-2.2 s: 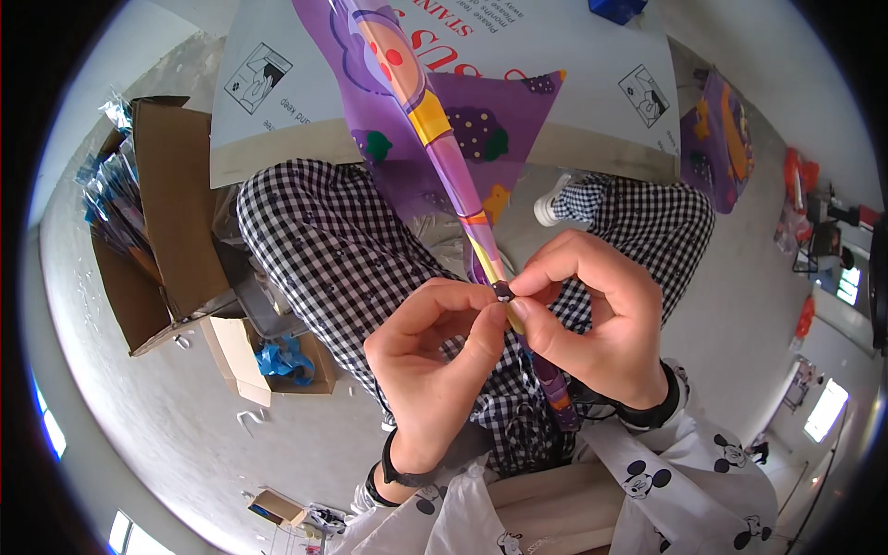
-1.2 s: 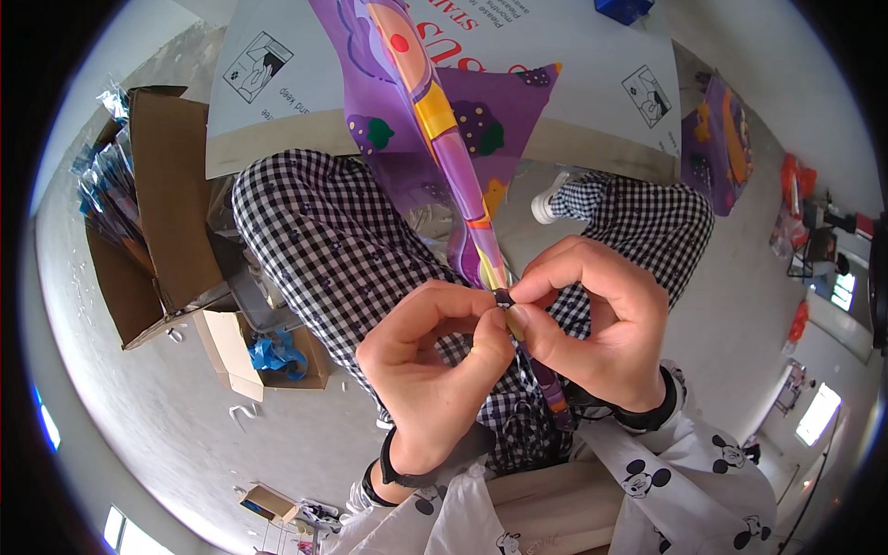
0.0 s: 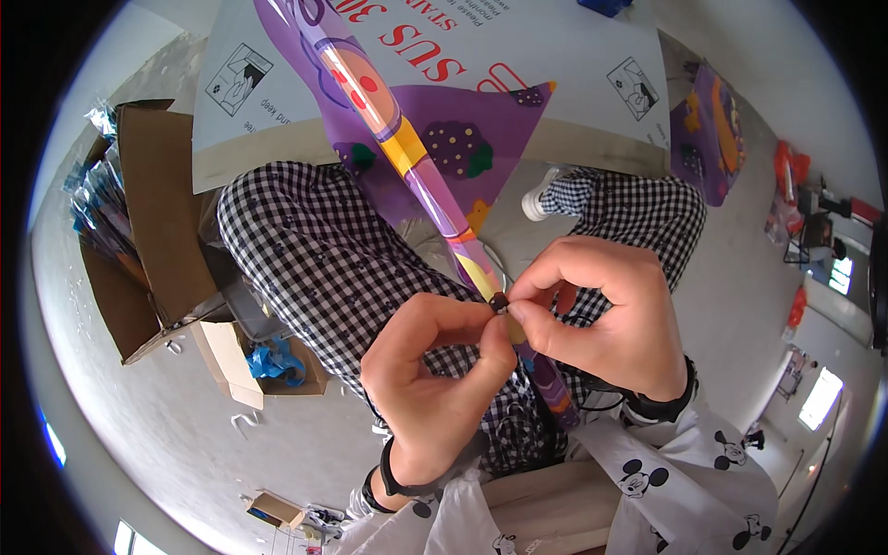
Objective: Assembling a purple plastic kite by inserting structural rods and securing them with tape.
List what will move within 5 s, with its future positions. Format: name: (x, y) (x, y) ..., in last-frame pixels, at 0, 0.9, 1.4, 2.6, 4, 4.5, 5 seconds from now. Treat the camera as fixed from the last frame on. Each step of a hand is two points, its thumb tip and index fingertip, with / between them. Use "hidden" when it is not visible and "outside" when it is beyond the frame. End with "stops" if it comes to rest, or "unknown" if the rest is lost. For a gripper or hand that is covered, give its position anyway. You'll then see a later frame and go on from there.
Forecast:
purple cartoon kite sail: (430, 180) (447, 184) (455, 191) (459, 193) (448, 197) (455, 199) (464, 199)
left hand: (499, 321)/(483, 319) (500, 332)/(487, 325) (500, 326)/(495, 319) (508, 323)/(504, 313) (526, 324)/(509, 305) stops
right hand: (526, 310)/(533, 295) (522, 325)/(524, 313) (518, 329)/(526, 314) (529, 321)/(538, 306) (537, 318)/(546, 300) (539, 299)/(544, 291) (521, 316)/(560, 307)

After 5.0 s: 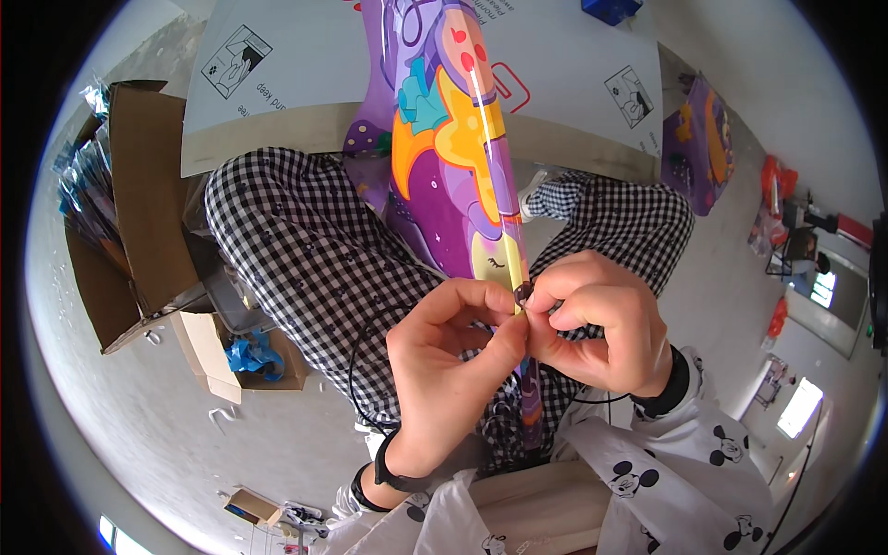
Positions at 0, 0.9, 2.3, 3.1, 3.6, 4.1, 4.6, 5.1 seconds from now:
purple cartoon kite sail: (465, 194) (474, 192) (486, 180) (487, 194) (675, 75) (670, 83) (708, 29) outside
left hand: (521, 324)/(509, 304) (524, 320)/(515, 299) (519, 305)/(514, 286) (491, 197)/(513, 188) (620, 322)/(634, 176) (633, 206)/(642, 145) (787, 170)/(741, 108) unknown
right hand: (517, 315)/(560, 306) (535, 318)/(566, 309) (539, 302)/(567, 262) (557, 356)/(569, 294) (754, 124)/(736, 98) (769, 118)/(746, 86) unknown

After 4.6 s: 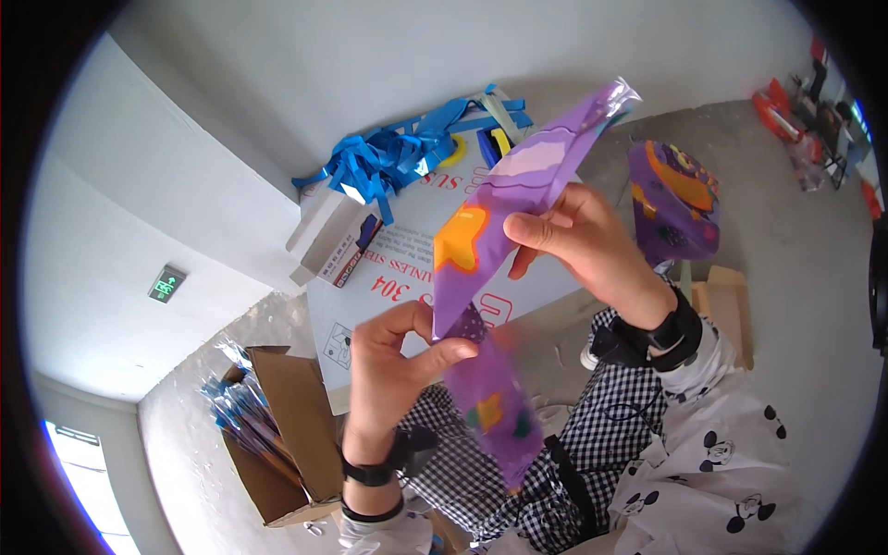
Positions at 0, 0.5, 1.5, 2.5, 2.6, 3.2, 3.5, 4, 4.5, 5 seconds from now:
purple cartoon kite sail: (486, 250) (455, 251) (469, 336) (471, 309) (458, 315) stops
pair of thin white kite rods: hidden hidden hidden hidden hidden hidden (527, 141) (551, 221) (523, 312) (520, 310)
left hand: (472, 345)/(445, 345) (367, 287)/(354, 298) (358, 322)/(356, 315) (560, 346)/(367, 284) (554, 226)/(355, 207) (358, 318)/(358, 292) (320, 259)/(322, 253) (319, 276)/(307, 280) (331, 266)/(328, 269) (325, 254)/(324, 256)
right hand: (510, 218)/(489, 214) (549, 139)/(520, 132) (517, 320)/(501, 297) (544, 272)/(547, 253) (540, 261)/(544, 244) (533, 168)/(547, 168) (550, 166)/(557, 169) (577, 271)/(581, 280) (572, 387)/(577, 388) (567, 383)/(563, 389)

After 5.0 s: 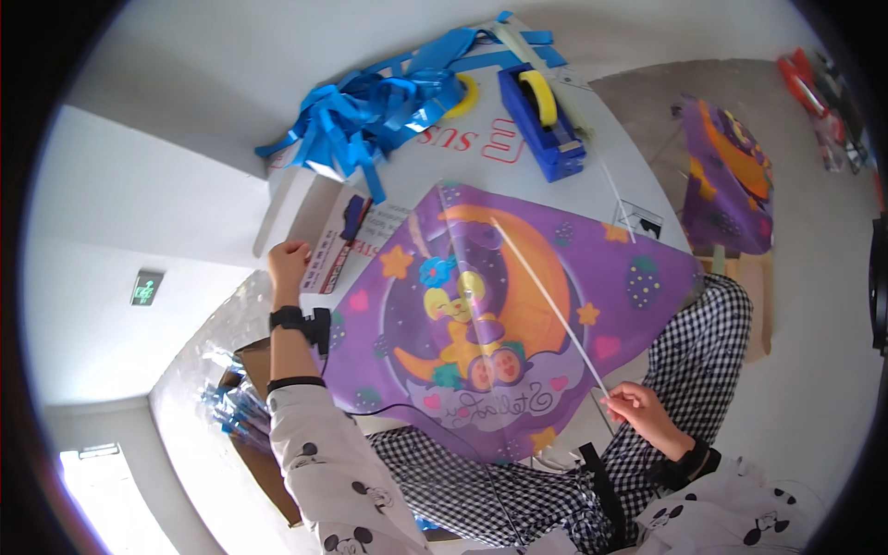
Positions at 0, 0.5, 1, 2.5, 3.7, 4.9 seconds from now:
pair of thin white kite rods: (555, 308) (554, 306) (554, 296) (509, 269) (572, 529) (571, 528)
left hand: (305, 244)/(306, 245) (292, 244)/(293, 244) (470, 380)/(468, 378) (450, 346)/(442, 347) (470, 531)/(469, 519) (481, 533)/(476, 527)
right hand: (608, 401)/(603, 405) (608, 401)/(607, 408) (603, 377)/(601, 379) (549, 301)/(550, 285) (640, 509)/(635, 504) (635, 517)/(633, 512)

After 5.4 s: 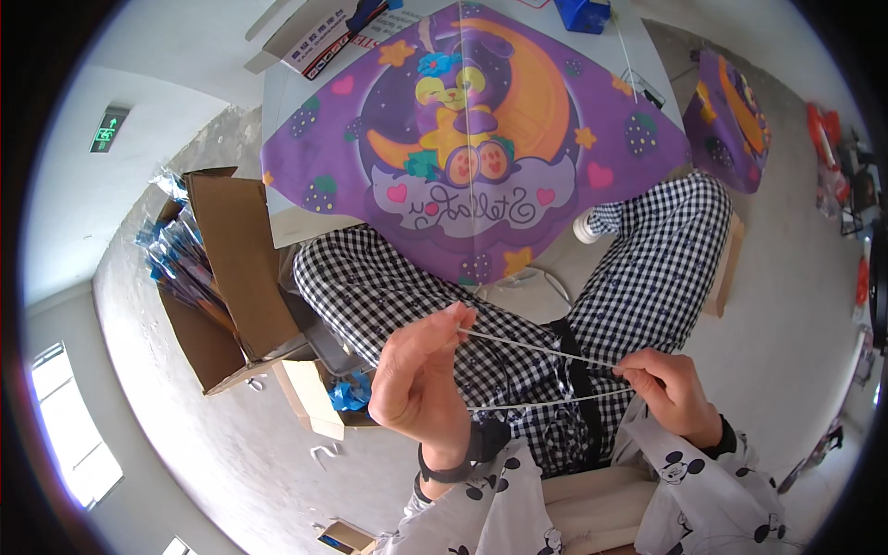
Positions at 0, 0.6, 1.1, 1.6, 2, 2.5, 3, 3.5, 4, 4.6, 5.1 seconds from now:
pair of thin white kite rods: (558, 354) (559, 362) (546, 378) (543, 363) (535, 375) (538, 371) (545, 369) (555, 363) (549, 403) (551, 384) (560, 365)
small white plastic connector: hidden hidden (513, 358) hidden hidden hidden hidden hidden hidden hidden (496, 452)
left hand: (453, 329)/(440, 315) (474, 352)/(451, 347) (535, 368)/(522, 370) (418, 344)/(435, 335) (384, 349)/(385, 330) (399, 346)/(395, 325) (420, 350)/(420, 338) (426, 325)/(416, 319) (402, 343)/(406, 325) (393, 339)/(394, 322) (410, 319)/(412, 309)
right hand: (624, 374)/(624, 369) (635, 379)/(634, 376) (612, 401)/(601, 413) (613, 386)/(608, 383) (621, 391)/(617, 393) (620, 392)/(618, 391) (630, 386)/(626, 388) (637, 389)/(633, 386) (613, 422)/(606, 441) (619, 406)/(612, 430) (637, 396)/(634, 401)

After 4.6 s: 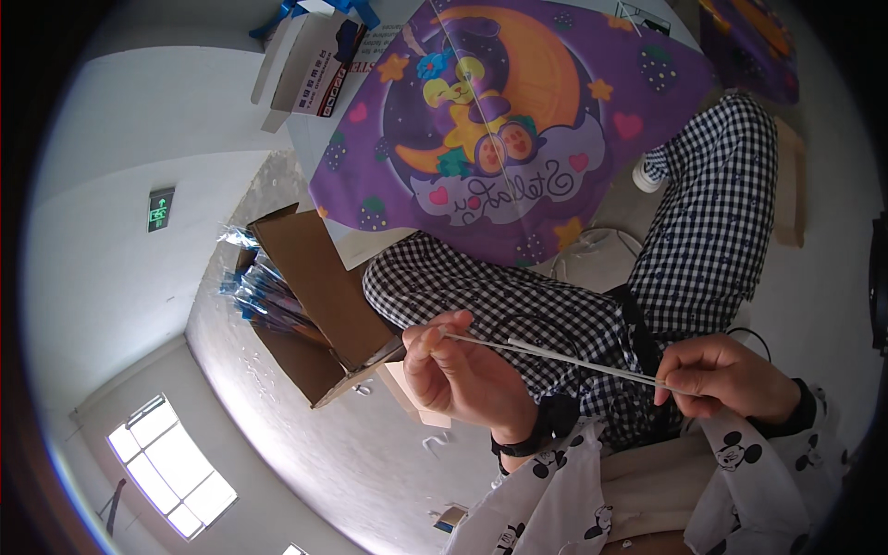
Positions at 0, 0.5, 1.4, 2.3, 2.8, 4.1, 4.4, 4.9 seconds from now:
pair of thin white kite rods: (586, 364) (593, 343) (586, 336) (597, 340) (599, 332) (613, 317) (610, 320) (606, 326)
small white plastic connector: hidden (547, 431) (551, 417) (641, 288) (646, 297) (656, 303) (652, 318) (647, 325)
left hand: (431, 341)/(429, 327) (446, 321)/(444, 312) (528, 311)/(517, 309) (460, 332)/(444, 318) (473, 332)/(472, 320) (491, 313)/(482, 311) (485, 311)/(479, 306) (484, 307)/(476, 301)
right hand: (669, 378)/(664, 403) (687, 366)/(686, 371) (660, 364)/(653, 373) (678, 325)/(682, 322) (681, 329)/(693, 330) (698, 319)/(715, 319) (693, 329)/(710, 324) (690, 335)/(707, 331)

